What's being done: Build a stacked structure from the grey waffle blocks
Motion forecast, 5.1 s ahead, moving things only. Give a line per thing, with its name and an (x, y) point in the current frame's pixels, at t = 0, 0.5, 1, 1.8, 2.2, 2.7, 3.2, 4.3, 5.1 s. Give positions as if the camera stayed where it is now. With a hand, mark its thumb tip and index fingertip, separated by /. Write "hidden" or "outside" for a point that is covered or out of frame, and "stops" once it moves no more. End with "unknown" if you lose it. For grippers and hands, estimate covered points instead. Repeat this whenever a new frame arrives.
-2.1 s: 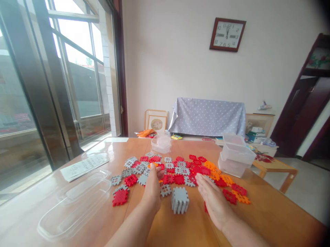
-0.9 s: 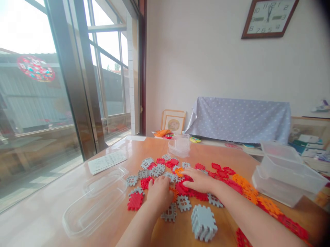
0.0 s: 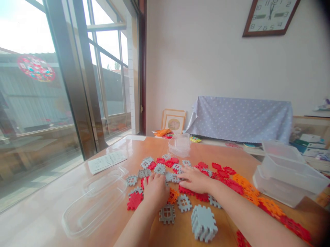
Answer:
solid grey waffle block: (173, 178) (173, 178) (169, 179) (187, 180) (198, 186) (207, 214) stops
left hand: (164, 188)/(167, 181) (165, 189)/(166, 178) (167, 189)/(168, 180) (185, 178)/(181, 182) (195, 186)/(190, 189) (187, 177)/(186, 183) (191, 186)/(190, 191) (183, 194)/(183, 193) (164, 164)/(163, 164)
right hand: (181, 185)/(177, 179) (176, 181)/(166, 172) (172, 177)/(175, 182) (191, 175)/(187, 173) (201, 195)/(198, 176) (215, 229)/(207, 202) (218, 232)/(210, 205) (219, 205)/(214, 202) (222, 204)/(213, 199)

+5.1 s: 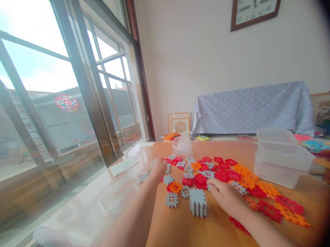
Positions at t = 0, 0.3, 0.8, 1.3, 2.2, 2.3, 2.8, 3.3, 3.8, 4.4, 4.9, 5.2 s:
solid grey waffle block: hidden hidden hidden hidden hidden hidden (191, 168) (202, 178) (200, 190) (197, 193) stops
right hand: (213, 187)/(207, 185) (212, 187)/(207, 186) (211, 186)/(207, 186) (211, 186)/(206, 186) (212, 182)/(207, 184) (213, 181)/(208, 180) (210, 184)/(210, 167) (207, 188)/(206, 171) (209, 198)/(201, 185) (208, 202)/(201, 183) stops

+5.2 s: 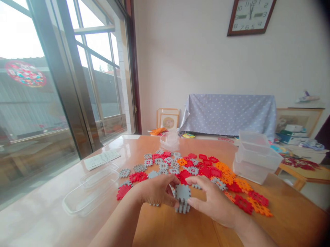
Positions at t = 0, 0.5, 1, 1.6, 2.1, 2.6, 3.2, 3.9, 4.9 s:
solid grey waffle block: (153, 175) (153, 175) (154, 176) (154, 174) (166, 163) (185, 181) (185, 187) (183, 190) (183, 190)
left hand: (178, 206)/(180, 190) (145, 168)/(147, 166) (151, 181)/(155, 175) (151, 178)/(153, 170) (160, 165)/(159, 163) (182, 179)/(178, 174) (176, 171)/(173, 172) (172, 181)/(174, 178) (159, 182)/(161, 183)
right hand: (192, 198)/(187, 183) (200, 180)/(197, 178) (200, 181)/(196, 181) (199, 180)/(195, 181) (202, 175)/(200, 170) (193, 189)/(191, 171) (192, 196)/(189, 182) (192, 198)/(190, 185) (196, 185)/(193, 182)

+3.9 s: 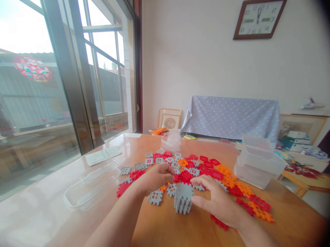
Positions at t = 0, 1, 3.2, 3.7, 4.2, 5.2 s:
left hand: (173, 180)/(175, 178) (160, 181)/(162, 181) (152, 175)/(148, 170) unknown
right hand: (194, 198)/(192, 185) (197, 185)/(195, 183) (202, 182)/(199, 183) (202, 182)/(199, 184) (209, 178)/(204, 175) (198, 184)/(193, 176)

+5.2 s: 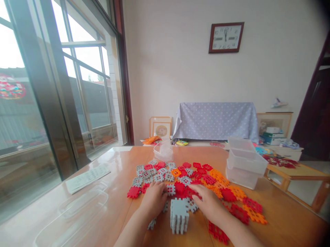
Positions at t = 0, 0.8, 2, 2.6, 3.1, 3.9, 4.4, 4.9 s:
left hand: (165, 195)/(167, 195) (167, 199)/(171, 187) (159, 196)/(155, 182) (164, 199)/(167, 191) (160, 192)/(161, 195) (169, 195)/(171, 192) (168, 200)/(167, 198) (169, 201)/(168, 195)
right hand: (194, 196)/(188, 188) (198, 190)/(194, 181) (208, 183)/(206, 178) (188, 201)/(185, 185) (203, 187)/(201, 177) (194, 188)/(190, 177) (183, 175)/(182, 167) (177, 179)/(174, 174)

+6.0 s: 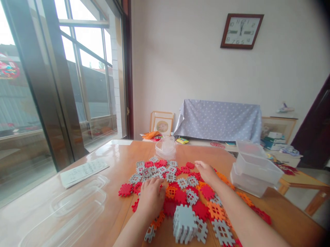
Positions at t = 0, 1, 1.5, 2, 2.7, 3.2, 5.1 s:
stack of grey waffle blocks: (185, 224) (185, 224) (185, 224) (186, 223) (185, 222) (184, 223) (186, 233)
left hand: (163, 186)/(165, 182) (171, 200)/(172, 197) (168, 197)/(172, 190) (167, 195)/(171, 187) stops
right hand: (196, 165)/(193, 163) (187, 180)/(184, 179) (195, 232)/(182, 187) outside/(182, 200) outside/(186, 218) (192, 246)/(186, 220) (195, 220)/(190, 227)

